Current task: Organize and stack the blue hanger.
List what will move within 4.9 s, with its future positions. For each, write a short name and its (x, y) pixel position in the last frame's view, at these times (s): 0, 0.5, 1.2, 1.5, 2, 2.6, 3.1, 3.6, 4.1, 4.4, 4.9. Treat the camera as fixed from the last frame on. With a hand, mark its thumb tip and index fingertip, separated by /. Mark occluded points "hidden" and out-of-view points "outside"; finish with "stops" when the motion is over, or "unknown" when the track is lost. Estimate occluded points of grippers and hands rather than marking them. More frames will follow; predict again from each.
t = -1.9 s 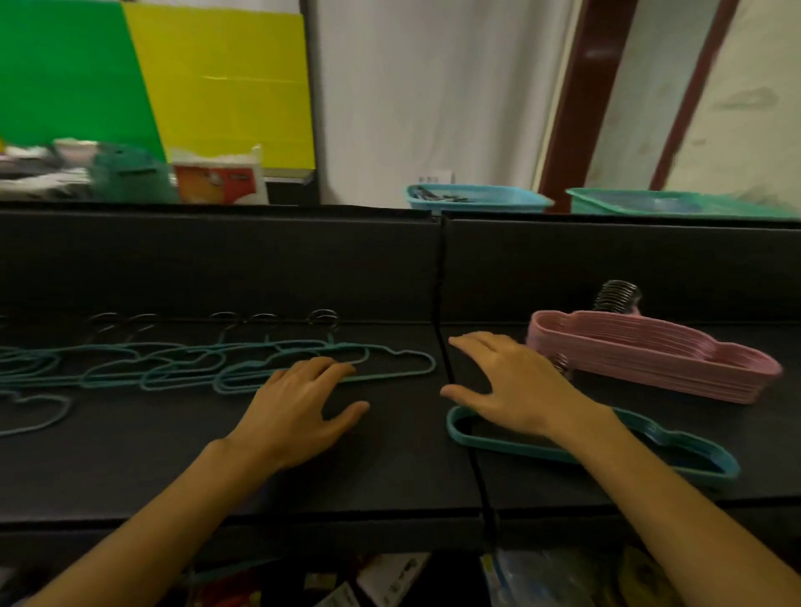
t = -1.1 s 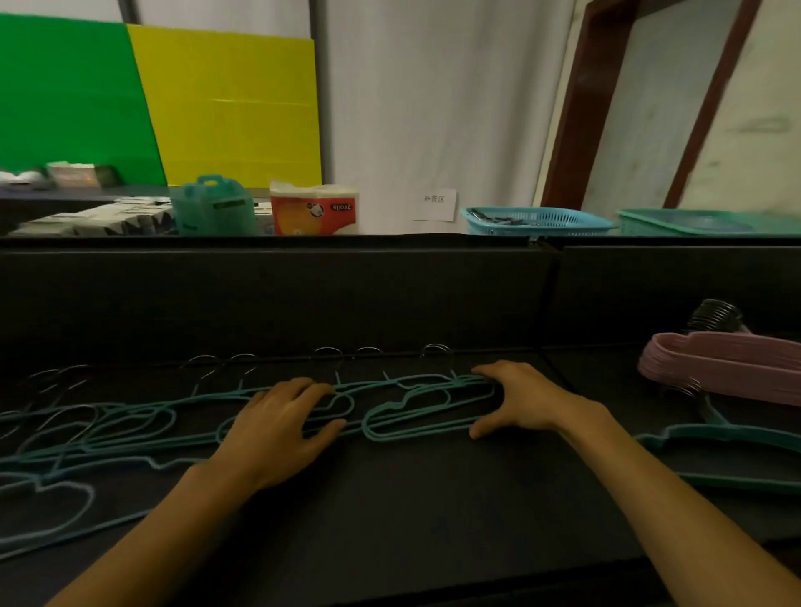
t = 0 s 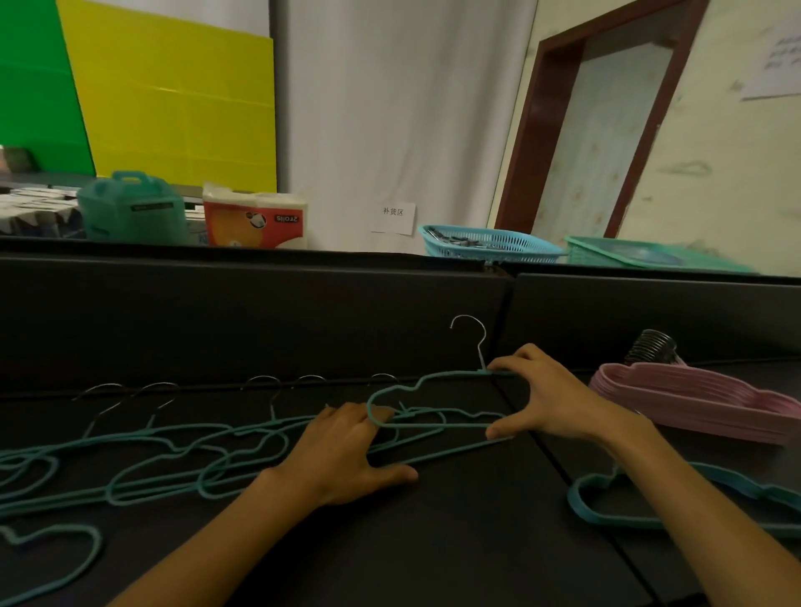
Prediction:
teal hanger: (478, 399) (492, 377) (618, 493) (712, 542) (695, 499) (664, 493) (660, 491) hidden hidden hidden hidden
teal hanger: (394, 441) (393, 435) (410, 424) (456, 418) (494, 388) (498, 395) (502, 399) (529, 417) (635, 482) (637, 480) hidden
left hand: (416, 473)/(399, 402) (428, 461)/(409, 393) (451, 475)/(427, 396) (515, 455)/(491, 382) (592, 421)/(526, 364) (590, 422)/(538, 364) (601, 431)/(535, 372) (645, 458)/(571, 384) (790, 552)/(700, 449) (792, 551)/(701, 447) (782, 534)/(705, 446)
right hand: (484, 433)/(482, 359) (502, 413)/(499, 340) (644, 561)/(640, 440) (756, 605)/(730, 486) (745, 540)/(703, 448) (716, 527)/(669, 445) (712, 525)/(665, 446) (761, 517)/(716, 417) outside/(786, 435) outside/(763, 446) (796, 527)/(760, 448)

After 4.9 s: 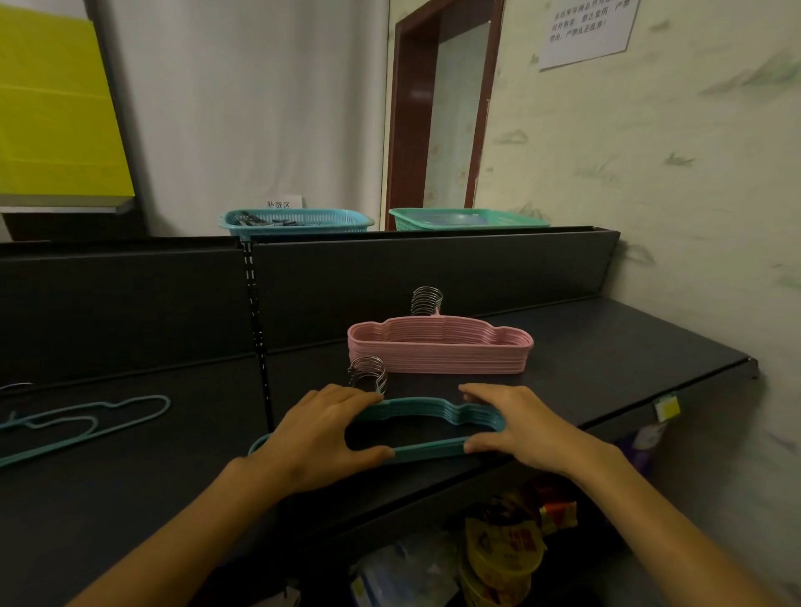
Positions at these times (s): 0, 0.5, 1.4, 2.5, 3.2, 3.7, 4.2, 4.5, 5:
teal hanger: (78, 426) (78, 426) (78, 426) (78, 426) (63, 445) (172, 430) (253, 441) (370, 431) (400, 416)
teal hanger: (43, 437) (43, 437) (43, 437) (43, 437) (33, 469) (52, 462) (98, 415) (185, 398) (218, 382)
left hand: (391, 454)/(390, 386) (379, 463)/(376, 388) (341, 475)/(328, 390) outside outside outside outside (155, 428)/(140, 359) (247, 397)/(211, 345)
right hand: (460, 444)/(455, 379) (456, 447)/(451, 378) (431, 461)/(419, 379) outside/(12, 400) outside/(10, 394) (54, 472)/(115, 377) (155, 490)/(212, 384) (327, 472)/(351, 374) (389, 448)/(393, 372)

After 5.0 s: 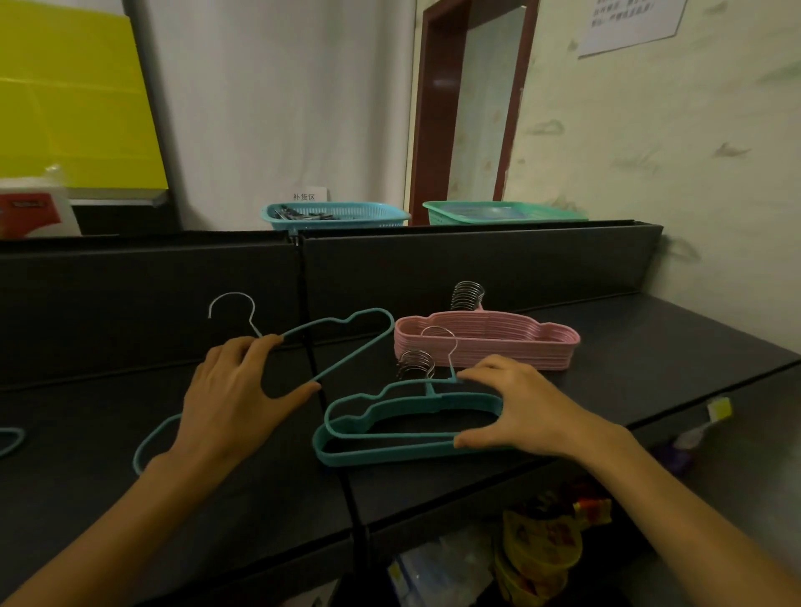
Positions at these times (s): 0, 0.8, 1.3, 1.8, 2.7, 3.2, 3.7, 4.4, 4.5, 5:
teal hanger: (448, 409) (433, 421) hidden hidden hidden hidden hidden hidden hidden hidden
teal hanger: (265, 372) (263, 384) (307, 390) (412, 419) hidden hidden hidden hidden hidden hidden
left hand: (314, 388)/(276, 338) (315, 398)/(281, 344) (355, 411)/(326, 350) (473, 449)/(449, 378) (431, 465)/(407, 379) (387, 470)/(383, 385) (386, 455)/(389, 379) (385, 455)/(390, 390) (384, 456)/(389, 391) (346, 440)/(332, 372)
right hand: (452, 441)/(448, 367) (434, 446)/(430, 378) (451, 433)/(454, 353) (529, 449)/(527, 361) (518, 445)/(504, 367) (510, 443)/(491, 370) (507, 444)/(489, 368) (510, 444)/(489, 371) (509, 444)/(489, 374) (419, 401)/(414, 329)

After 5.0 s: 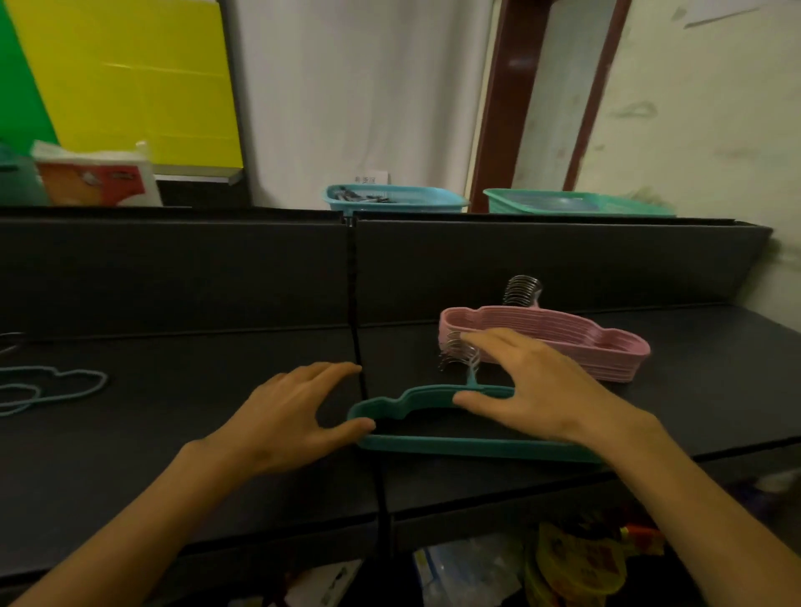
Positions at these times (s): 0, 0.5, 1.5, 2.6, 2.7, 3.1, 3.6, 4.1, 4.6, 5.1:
teal hanger: hidden outside outside (105, 380) (193, 382) (461, 406) (477, 419) (475, 413) (472, 413) hidden
teal hanger: hidden outside outside outside outside (140, 393) (236, 380) (274, 375) (295, 377) (421, 390)
left hand: (374, 426)/(368, 356) outside/(8, 384) outside outside/(30, 358) (3, 461)/(99, 357) (231, 417)/(230, 340) (303, 404)/(282, 333) (322, 403)/(307, 335) (339, 405)/(323, 338) (462, 423)/(433, 354)
right hand: (452, 398)/(456, 322) (144, 413)/(164, 344) outside (179, 422)/(237, 330) (246, 425)/(305, 335) (475, 442)/(496, 359) (486, 449)/(490, 372) (483, 440)/(485, 373) (478, 438)/(475, 378) (585, 393)/(576, 350)

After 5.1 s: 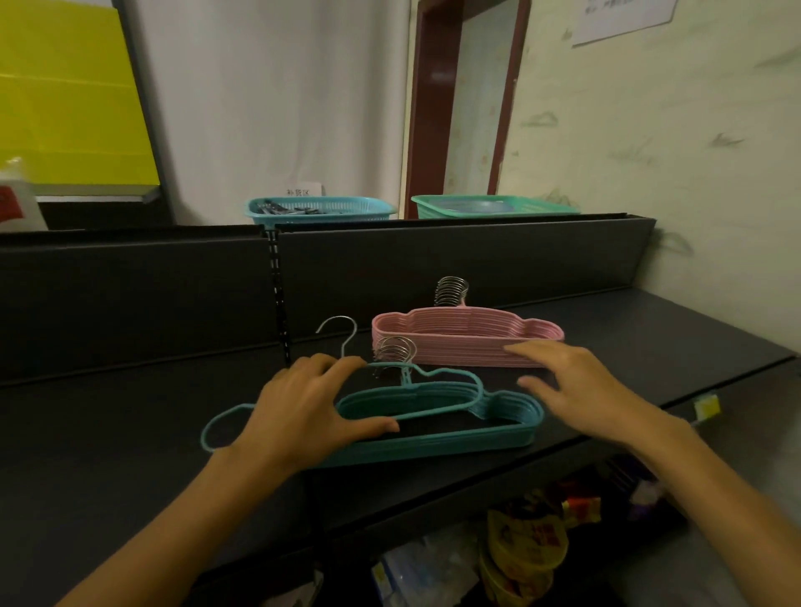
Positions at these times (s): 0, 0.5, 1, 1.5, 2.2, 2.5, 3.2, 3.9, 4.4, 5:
teal hanger: (344, 398) (415, 412) (416, 415) hidden hidden hidden hidden hidden hidden hidden
left hand: (395, 426)/(366, 361) (486, 433)/(445, 365) (485, 433)/(442, 362) (399, 456)/(376, 375) (358, 457)/(361, 381) (356, 458)/(363, 398) (353, 461)/(345, 420) (355, 460)/(352, 418) (346, 466)/(354, 422) (342, 467)/(357, 427)
right hand: (512, 381)/(501, 342) (594, 372)/(564, 348) (517, 420)/(512, 361) (475, 450)/(465, 364) (473, 444)/(461, 365) (473, 447)/(456, 378) (472, 448)/(463, 388) (476, 448)/(463, 392) (488, 455)/(463, 402) (490, 454)/(463, 412)

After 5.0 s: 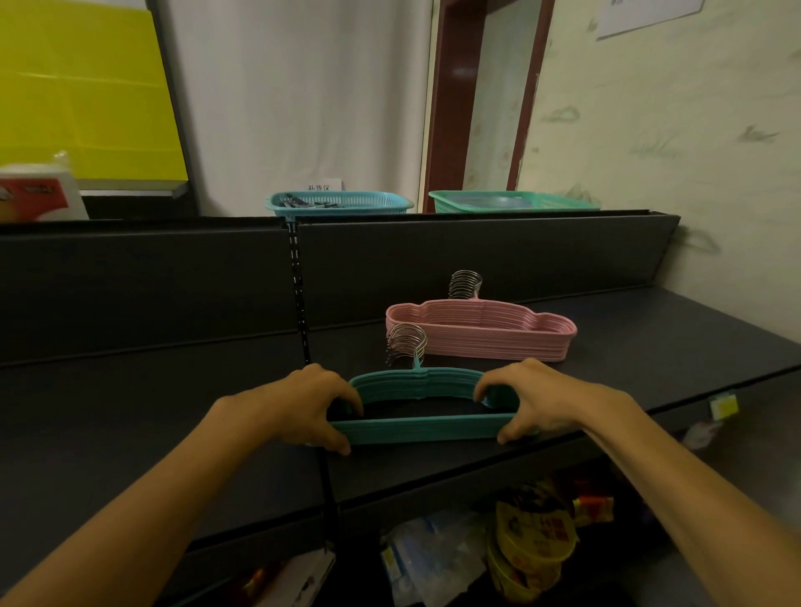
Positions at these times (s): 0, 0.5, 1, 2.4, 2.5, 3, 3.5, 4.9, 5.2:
teal hanger: hidden hidden hidden outside outside outside outside (408, 387) (411, 387)
teal hanger: hidden hidden hidden outside outside outside outside (291, 348) (314, 335)
left hand: (352, 446)/(367, 409) (351, 445)/(364, 412) (350, 449)/(366, 413) outside outside outside outside (274, 380)/(268, 330) (304, 361)/(291, 319)
right hand: (494, 440)/(470, 399) (493, 438)/(470, 401) (493, 441)/(470, 402) outside outside outside outside (459, 423)/(463, 360) (461, 415)/(465, 357)

